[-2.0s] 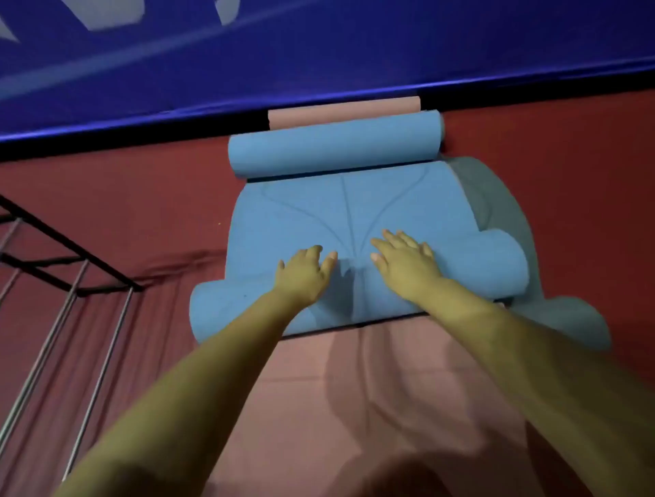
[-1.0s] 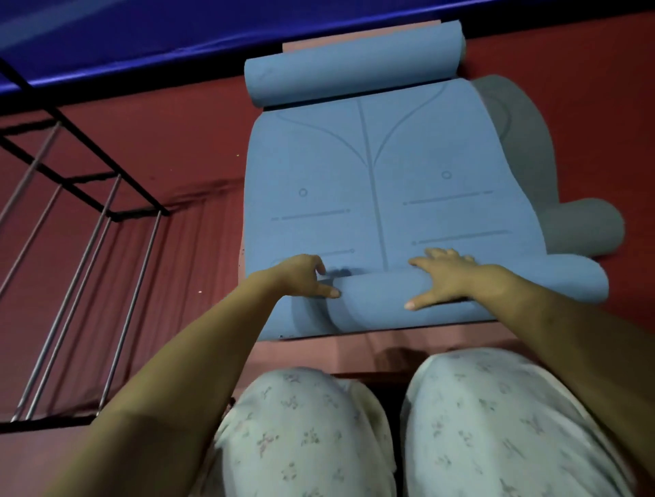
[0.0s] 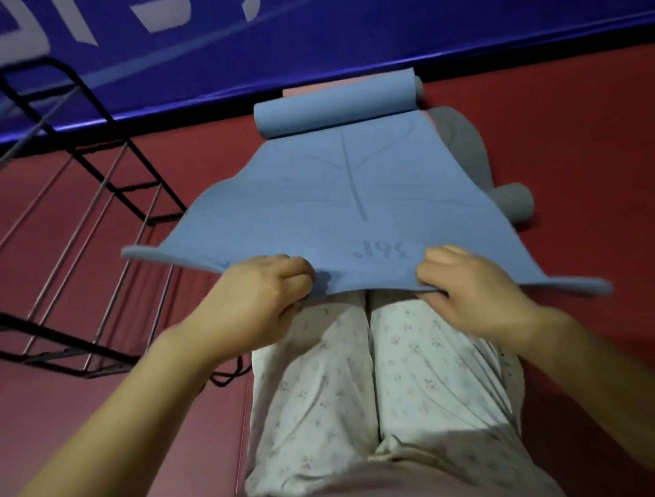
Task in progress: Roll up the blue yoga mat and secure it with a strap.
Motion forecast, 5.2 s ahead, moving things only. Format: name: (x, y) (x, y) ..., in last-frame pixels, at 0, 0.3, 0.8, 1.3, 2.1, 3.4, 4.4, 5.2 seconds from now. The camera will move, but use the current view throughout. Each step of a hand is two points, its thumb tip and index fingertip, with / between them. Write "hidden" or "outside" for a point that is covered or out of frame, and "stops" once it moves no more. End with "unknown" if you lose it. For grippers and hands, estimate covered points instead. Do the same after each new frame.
blue yoga mat: (358, 200) (365, 227) (363, 214) (364, 215) (353, 225) (358, 228) (353, 228) (353, 219)
left hand: (289, 297)/(297, 298) (300, 335)/(304, 326) (321, 277)/(325, 266) (336, 293)/(338, 278) (330, 308)/(333, 304) (339, 338)/(336, 308) (324, 305)/(312, 303) (312, 295)/(313, 275)
right hand: (430, 289)/(437, 291) (420, 329)/(431, 327) (420, 282)/(411, 274) (400, 298)/(393, 277) (396, 314)/(393, 314) (389, 304)/(396, 312) (403, 324)/(402, 297) (409, 293)/(414, 276)

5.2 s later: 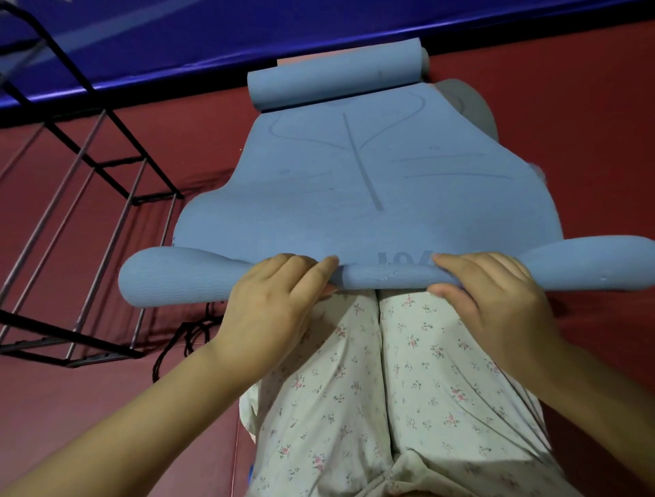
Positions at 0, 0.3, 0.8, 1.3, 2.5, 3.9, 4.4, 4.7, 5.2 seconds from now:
blue yoga mat: (368, 190) (369, 193) (368, 191) (368, 221) (365, 212) (366, 183) (363, 183) (362, 179) (360, 162)
left hand: (320, 277)/(320, 255) (331, 295)/(319, 262) (325, 276)/(315, 258) (321, 334)/(320, 314) (325, 328)/(317, 289) (318, 253)/(312, 240) (332, 295)/(313, 246) (325, 271)/(314, 235) (323, 229)/(314, 221)
right hand: (434, 275)/(437, 256) (421, 300)/(437, 269) (434, 282)/(439, 275) (430, 332)/(425, 308) (430, 339)/(424, 302) (432, 257)/(434, 243) (430, 298)/(440, 257) (436, 275)/(443, 242) (442, 234)/(439, 218)

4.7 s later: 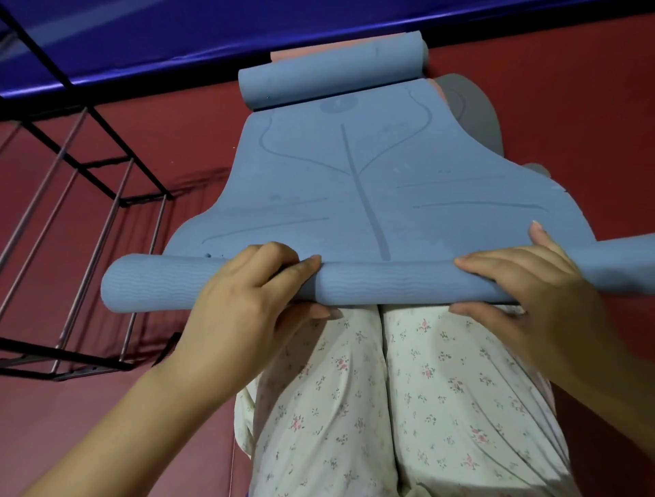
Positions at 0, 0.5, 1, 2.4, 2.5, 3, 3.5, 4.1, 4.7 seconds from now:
blue yoga mat: (365, 195) (363, 175) (360, 163) (362, 151) (362, 149) (366, 155) (365, 241) (367, 259) (371, 244)
left hand: (325, 300)/(313, 257) (323, 254)/(312, 241) (326, 221)/(327, 232) (355, 229)/(351, 196) (348, 224)/(346, 191) (339, 249)/(345, 206) (314, 371)/(320, 308) (326, 412)/(337, 345) (329, 357)/(316, 335)
right hand: (449, 303)/(455, 262) (456, 256)/(450, 236) (452, 218)/(429, 224) (436, 214)/(429, 196) (435, 207)/(424, 190) (423, 247)/(430, 203) (439, 363)/(452, 307) (458, 424)/(435, 345) (433, 382)/(423, 322)

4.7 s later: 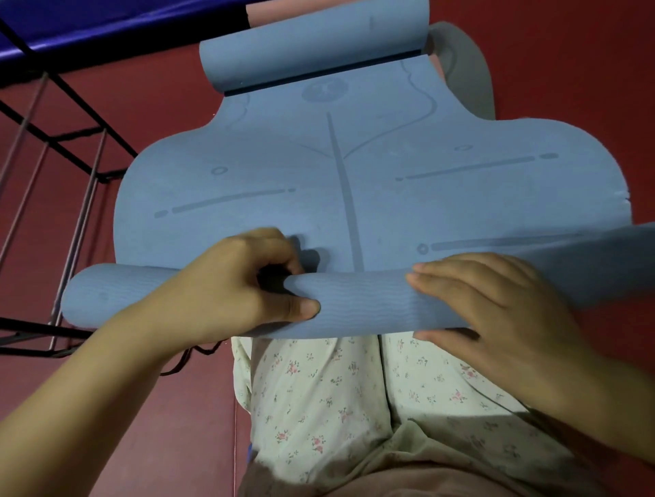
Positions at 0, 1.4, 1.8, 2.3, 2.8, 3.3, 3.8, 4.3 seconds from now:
blue yoga mat: (353, 195) (336, 159) (337, 149) (340, 134) (334, 119) (332, 121) (332, 112) (327, 104)
left hand: (313, 307)/(301, 289) (318, 256)/(323, 232) (317, 245)/(323, 213) (329, 262)/(304, 206) (323, 238)/(314, 199) (319, 210)/(323, 181) (313, 194)/(324, 160) (312, 199)/(313, 157)
right hand: (417, 328)/(408, 271) (411, 302)/(406, 227) (412, 276)/(407, 223) (406, 247)/(396, 202) (408, 216)/(377, 173) (405, 240)/(398, 174) (399, 212)/(386, 167) (393, 191)/(377, 152)

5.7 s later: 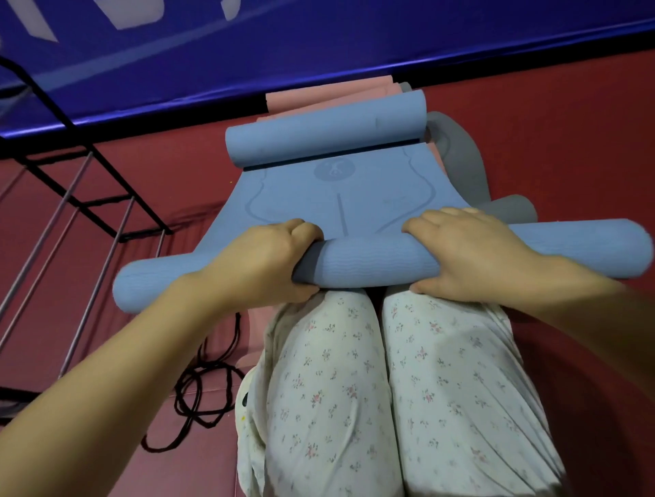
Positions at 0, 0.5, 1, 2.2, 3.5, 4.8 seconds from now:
blue yoga mat: (350, 210) (356, 250) (363, 300) (362, 286) (364, 259) (357, 246)

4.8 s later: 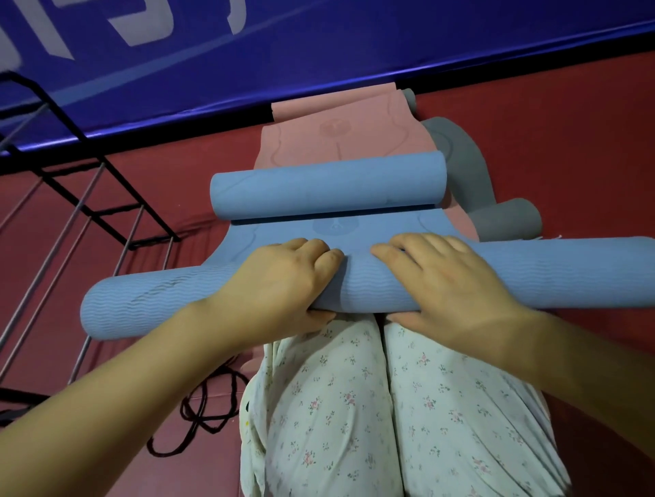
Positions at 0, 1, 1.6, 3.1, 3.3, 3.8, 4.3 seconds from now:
blue yoga mat: (353, 251) (373, 316) (368, 307) (368, 267) (368, 264) (367, 257) (370, 251)
left hand: (331, 305)/(331, 259) (375, 395)/(375, 328) (361, 351)/(364, 304) (364, 301)/(357, 258) (361, 305)/(355, 246) (329, 320)/(327, 247) (342, 294)/(336, 243)
right hand: (399, 326)/(383, 256) (423, 414)/(385, 326) (403, 397)/(386, 314) (403, 324)/(391, 247) (398, 316)/(385, 247) (389, 293)/(370, 238) (416, 315)/(399, 235)

